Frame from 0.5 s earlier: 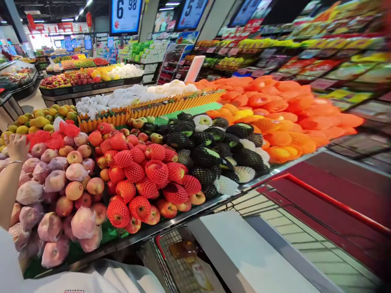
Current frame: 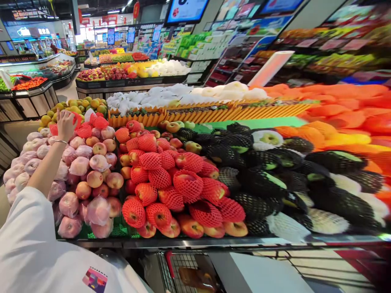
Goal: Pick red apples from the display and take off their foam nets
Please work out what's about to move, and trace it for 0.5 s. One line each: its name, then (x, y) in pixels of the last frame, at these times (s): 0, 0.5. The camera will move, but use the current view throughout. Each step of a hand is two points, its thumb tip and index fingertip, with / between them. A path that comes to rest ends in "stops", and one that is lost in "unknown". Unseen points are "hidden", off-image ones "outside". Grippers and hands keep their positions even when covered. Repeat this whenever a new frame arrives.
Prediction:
red foam net: (64, 126) (121, 154)
left hand: (77, 117)/(76, 117) (113, 152)/(107, 146)

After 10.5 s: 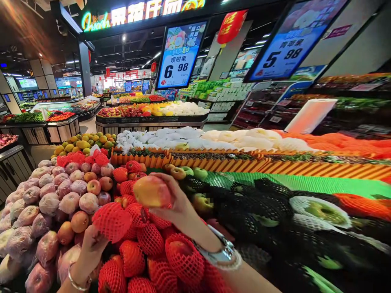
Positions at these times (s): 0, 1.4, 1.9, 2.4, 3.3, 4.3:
red foam net: (112, 221) (121, 238) (125, 235) (142, 251) (132, 279) (137, 265)
red-yellow apple: (152, 192) (125, 241) (127, 237) (143, 251) (132, 274) (138, 265)
left hand: (106, 237)/(102, 230) (125, 244)/(127, 232) (138, 250)/(131, 230) (111, 245)/(116, 222) (119, 250)/(129, 252) unknown
right hand: (146, 207)/(153, 177) (135, 234)/(121, 219) (138, 246)/(143, 221) (155, 250)/(153, 231) (147, 256)/(131, 254) (124, 291)/(134, 241)

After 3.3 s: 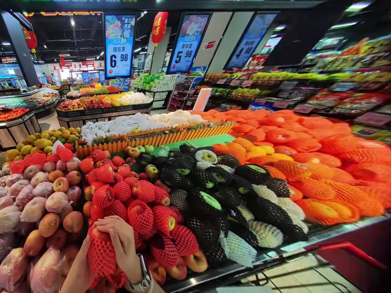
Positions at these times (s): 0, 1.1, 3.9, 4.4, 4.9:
red foam net: (102, 251) (105, 238) hidden hidden hidden
red-yellow apple: (102, 247) (106, 238) hidden hidden hidden
red foam net: hidden hidden hidden (98, 203) (118, 237)
right hand: (110, 227)/(96, 231) (96, 264)/(101, 219) (140, 183)/(136, 178) (110, 226)/(101, 216) (126, 235)/(123, 232)

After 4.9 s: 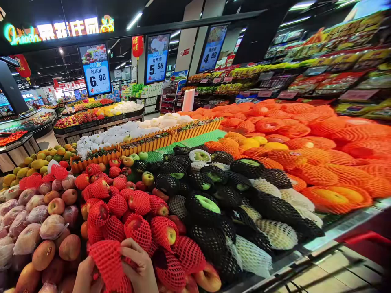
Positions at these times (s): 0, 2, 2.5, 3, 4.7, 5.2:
red foam net: (109, 262) hidden (71, 254) (78, 262) (71, 265) (59, 264)
red-yellow apple: hidden hidden (102, 187) (101, 226) (78, 244) (65, 253)

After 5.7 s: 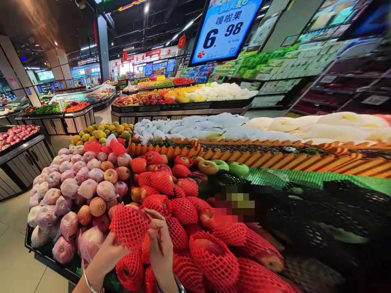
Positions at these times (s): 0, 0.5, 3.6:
red foam net: (129, 225) (142, 233) hidden
red-yellow apple: (131, 225) (143, 233) hidden
left hand: (131, 236)/(132, 232) (144, 251)/(140, 242) (146, 194)/(151, 200)
right hand: (151, 224)/(147, 226) (160, 219)/(158, 223) unknown

